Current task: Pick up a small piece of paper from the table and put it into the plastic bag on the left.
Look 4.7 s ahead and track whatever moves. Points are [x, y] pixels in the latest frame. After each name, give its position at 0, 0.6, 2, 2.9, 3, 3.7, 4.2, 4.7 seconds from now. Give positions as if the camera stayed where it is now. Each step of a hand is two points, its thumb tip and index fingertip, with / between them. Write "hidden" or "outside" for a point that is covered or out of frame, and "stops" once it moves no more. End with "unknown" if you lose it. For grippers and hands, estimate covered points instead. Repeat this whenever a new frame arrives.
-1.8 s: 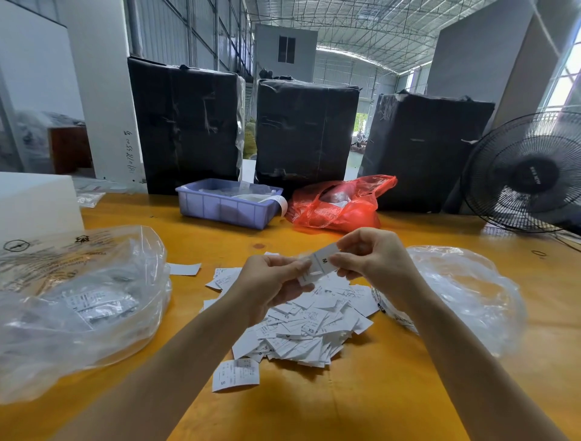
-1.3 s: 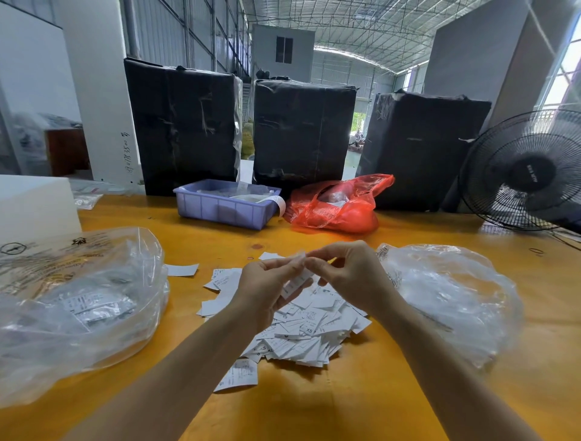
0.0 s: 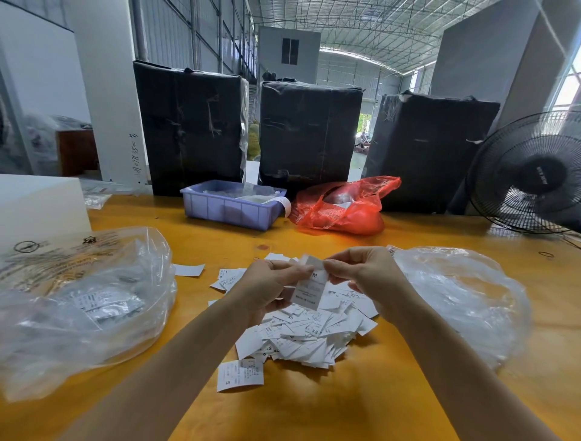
white printed paper label: [310, 286] [307, 271] [310, 296] [332, 278] [332, 282] [347, 238] [341, 243] [342, 241]
small clear plastic sleeve: [310, 280] [306, 269] [311, 286] [316, 277] [315, 280] [307, 273] [304, 269] [304, 268]
left hand: [314, 268]/[310, 271] [302, 265]/[300, 266] [319, 297]/[318, 277] [316, 287]/[312, 273] [316, 288]/[312, 274] [315, 268]/[304, 259] [316, 263]/[303, 256] [313, 262]/[304, 255]
right hand: [322, 264]/[323, 265] [327, 256]/[327, 256] [312, 283]/[315, 270] [330, 269]/[322, 261] [324, 279]/[318, 270] [340, 231]/[345, 232] [333, 237]/[337, 236] [334, 234]/[340, 232]

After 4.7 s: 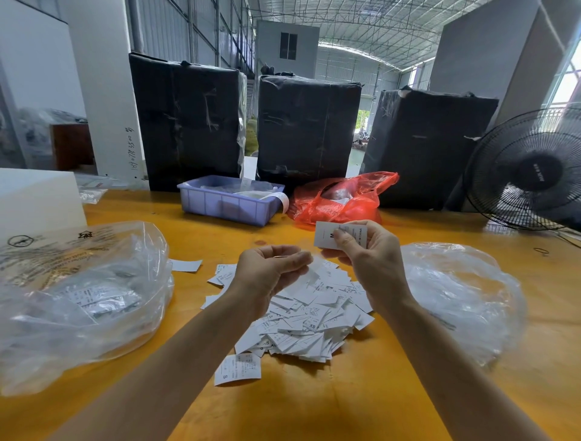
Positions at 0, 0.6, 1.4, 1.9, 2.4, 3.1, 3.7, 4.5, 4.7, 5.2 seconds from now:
white printed paper label: [340, 235] [330, 245] [343, 239] [331, 249] [344, 239] [336, 245] [338, 244] [328, 265] [323, 272] [301, 274]
small clear plastic sleeve: [302, 263] [298, 261] [302, 258] [301, 258] [303, 265] [307, 269] [307, 268] [311, 268] [314, 272] [301, 273]
left hand: [310, 257]/[302, 250] [307, 255]/[297, 250] [311, 258]/[299, 249] [309, 255]/[298, 248] [313, 258]/[303, 251] [319, 265]/[308, 254] [318, 266]/[310, 255] [315, 265]/[306, 252] [317, 267]/[310, 258] [309, 254]/[305, 254]
right hand: [333, 229]/[338, 227] [322, 241]/[327, 242] [333, 233]/[341, 231] [322, 246]/[329, 243] [334, 235]/[341, 232] [325, 241]/[332, 238] [328, 241]/[335, 237] [321, 269]/[327, 263] [321, 268]/[317, 264] [313, 258]/[316, 259]

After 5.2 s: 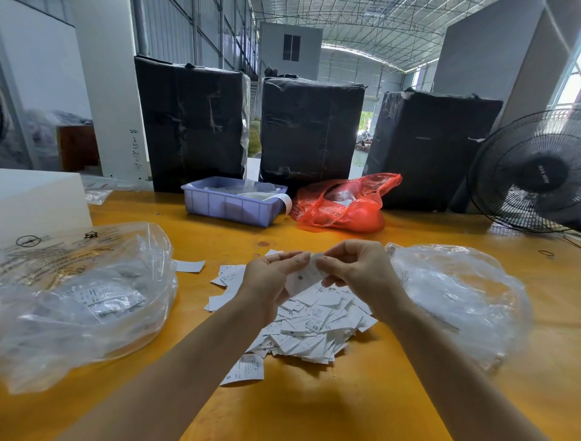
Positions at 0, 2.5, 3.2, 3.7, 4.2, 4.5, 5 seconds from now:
small clear plastic sleeve: hidden hidden [328, 261] [313, 268] [317, 274] [309, 267] [307, 267]
left hand: [312, 256]/[308, 255] [306, 294]/[298, 297] [323, 246]/[330, 274] [316, 254]/[316, 268] [317, 273]/[314, 267] [312, 258]/[308, 258] [304, 258]/[296, 254]
right hand: [315, 259]/[319, 261] [424, 299]/[432, 303] [337, 257]/[336, 273] [384, 262]/[387, 266] [412, 267]/[415, 278] [419, 259]/[442, 265] [310, 265]/[311, 268]

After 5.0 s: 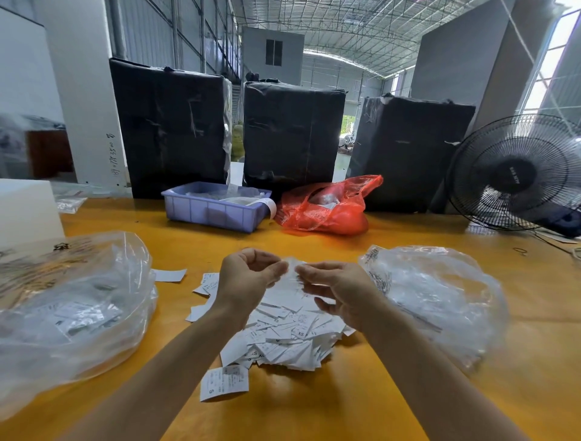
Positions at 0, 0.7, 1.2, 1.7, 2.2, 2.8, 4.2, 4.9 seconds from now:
white printed paper label: hidden hidden [297, 315] [310, 266] [330, 250] [317, 258] stops
small clear plastic sleeve: [291, 273] [291, 279] [273, 278] [274, 273] [289, 280] [291, 292] [286, 274] [282, 274]
left hand: [288, 264]/[280, 260] [292, 292]/[285, 272] [272, 275]/[261, 266] [276, 270]/[265, 261] [293, 274]/[285, 264] [304, 285]/[301, 286] [293, 271]/[284, 261] [289, 265]/[279, 259]
right hand: [294, 271]/[295, 274] [296, 270]/[301, 275] [300, 305]/[306, 320] [316, 280]/[321, 278] [318, 260]/[308, 265] [305, 279]/[290, 273] [310, 256]/[314, 249] [310, 258]/[313, 254]

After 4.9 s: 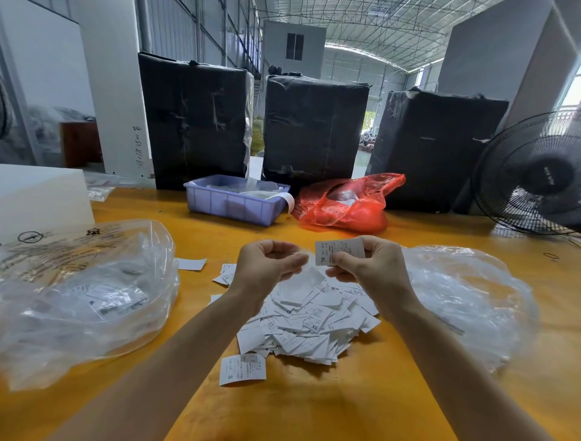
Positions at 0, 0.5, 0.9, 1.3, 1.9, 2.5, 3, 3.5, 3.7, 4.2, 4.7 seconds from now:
white printed paper label: [340, 252] [339, 254] [342, 248] [346, 247] [338, 254] [330, 261] [339, 252] [327, 271] [338, 260] [335, 274] [326, 281]
right hand: [330, 252]/[334, 248] [329, 257]/[330, 253] [332, 250]/[334, 243] [337, 248]/[339, 244] [329, 256]/[331, 252] [322, 263]/[324, 261] [329, 252]/[332, 248] [320, 277]/[327, 270] [327, 266]/[323, 240] [324, 263]/[327, 262] [314, 285]/[318, 263]

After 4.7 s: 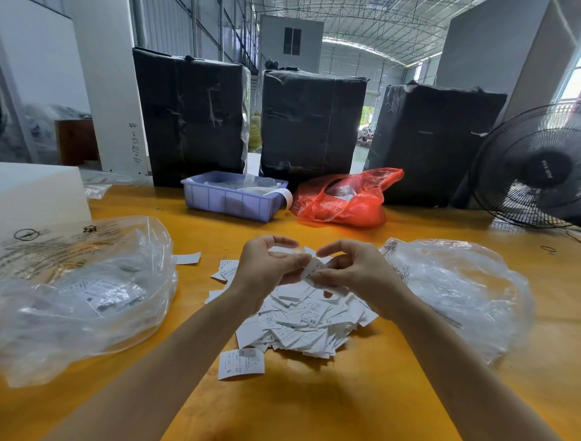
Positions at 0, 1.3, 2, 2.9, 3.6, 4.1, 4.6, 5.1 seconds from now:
white printed paper label: [323, 275] [316, 264] [333, 260] [317, 261] [331, 279] [325, 253] [319, 260] [324, 262]
small clear plastic sleeve: [303, 262] [311, 264] [323, 262] [315, 261] [329, 273] [322, 252] [317, 259] [321, 260]
left hand: [312, 257]/[299, 244] [294, 229]/[316, 254] [316, 258]/[320, 262] [336, 273]/[325, 261] [328, 264]/[321, 255] [320, 258]/[311, 258] [315, 264]/[297, 241] [318, 264]/[305, 258]
right hand: [311, 279]/[315, 258] [319, 259]/[325, 253] [333, 254]/[341, 242] [331, 251]/[322, 257] [323, 254]/[330, 239] [316, 264]/[323, 251] [318, 274]/[319, 257] [317, 277]/[317, 256]

